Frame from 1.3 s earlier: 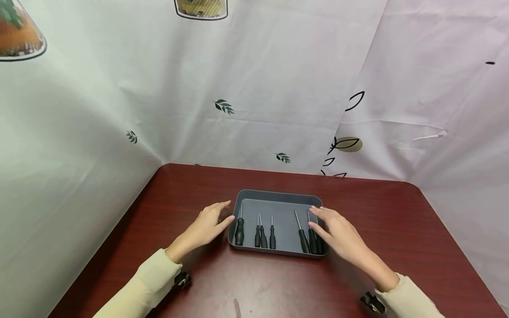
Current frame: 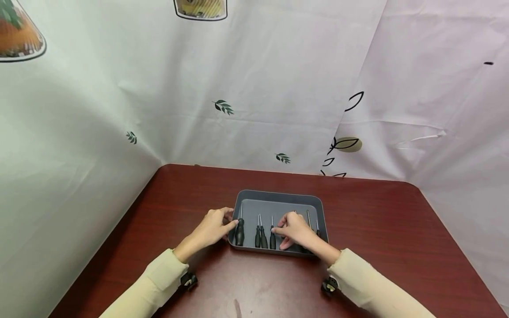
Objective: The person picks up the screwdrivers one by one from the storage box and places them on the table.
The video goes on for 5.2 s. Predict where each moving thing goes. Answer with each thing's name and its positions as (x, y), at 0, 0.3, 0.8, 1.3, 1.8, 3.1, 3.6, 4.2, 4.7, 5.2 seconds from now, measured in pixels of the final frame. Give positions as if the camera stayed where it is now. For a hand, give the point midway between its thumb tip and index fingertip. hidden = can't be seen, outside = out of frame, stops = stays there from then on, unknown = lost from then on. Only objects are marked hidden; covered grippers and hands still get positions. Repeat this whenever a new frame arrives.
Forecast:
small black-handled screwdriver: (273, 236) (272, 236) (272, 236) (271, 236) (273, 234) (298, 222) (312, 221) (327, 224) (335, 229) (337, 234)
right hand: (270, 232) (269, 235) (267, 236) (266, 238) (268, 232) (293, 219) (308, 218) (322, 222) (331, 227) (335, 232)

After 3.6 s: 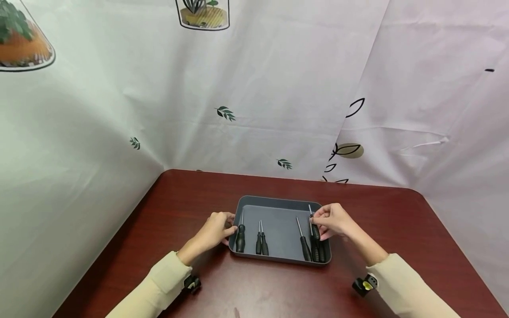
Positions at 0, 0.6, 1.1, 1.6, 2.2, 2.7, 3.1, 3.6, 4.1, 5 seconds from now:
small black-handled screwdriver: (313, 226) (328, 230) (337, 235) (339, 240) stops
right hand: (309, 224) (323, 227) (333, 233) (336, 238) (335, 240) (334, 241) (335, 239) (337, 240) (341, 234) (308, 223)

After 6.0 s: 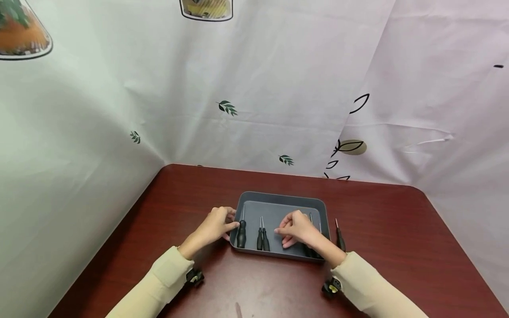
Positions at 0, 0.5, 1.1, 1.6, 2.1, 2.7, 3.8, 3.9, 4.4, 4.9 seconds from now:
small black-handled screwdriver: (265, 238) (265, 238) (265, 238) (264, 237) (266, 238) (267, 237) (276, 233) (277, 233) (280, 232) (286, 232)
right hand: (274, 234) (267, 237) (262, 237) (260, 239) (261, 239) (263, 239) (272, 234) (273, 234) (276, 234) (282, 232)

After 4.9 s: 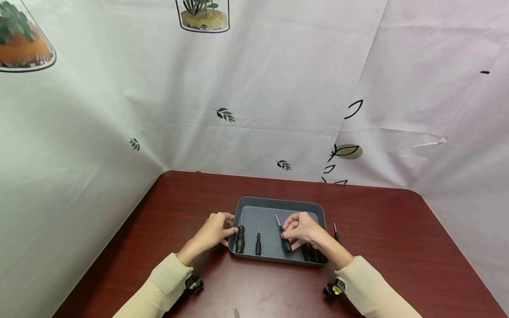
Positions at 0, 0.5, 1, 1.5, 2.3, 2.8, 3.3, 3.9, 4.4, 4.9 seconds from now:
small black-handled screwdriver: (284, 236) (284, 236) (287, 235) (290, 232) (319, 226) (341, 227) (351, 232) (357, 236) (356, 240) (355, 242)
right hand: (280, 236) (280, 236) (282, 235) (288, 233) (316, 225) (339, 227) (350, 233) (355, 238) (354, 242) (354, 245)

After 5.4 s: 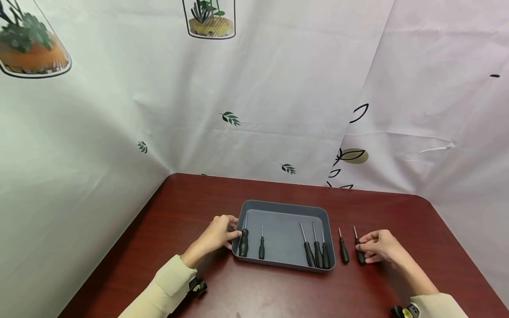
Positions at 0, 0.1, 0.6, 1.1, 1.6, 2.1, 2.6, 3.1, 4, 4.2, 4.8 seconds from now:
right hand: (359, 250) (359, 250) (359, 248) (361, 244) (354, 235) (337, 230) (324, 230) (308, 232) (278, 237) (272, 239) (263, 243)

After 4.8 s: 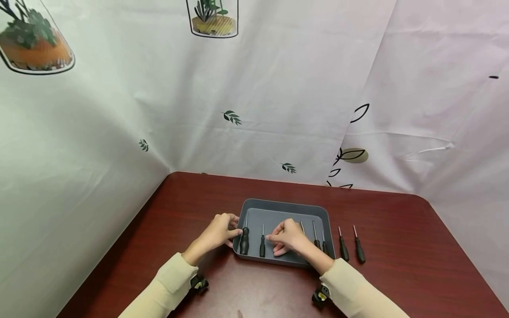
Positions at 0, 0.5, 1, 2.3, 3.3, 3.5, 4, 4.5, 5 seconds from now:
small black-handled screwdriver: (262, 244) (262, 244) (262, 244) (264, 244) (268, 242) (269, 241) (271, 239) (274, 238) (277, 236)

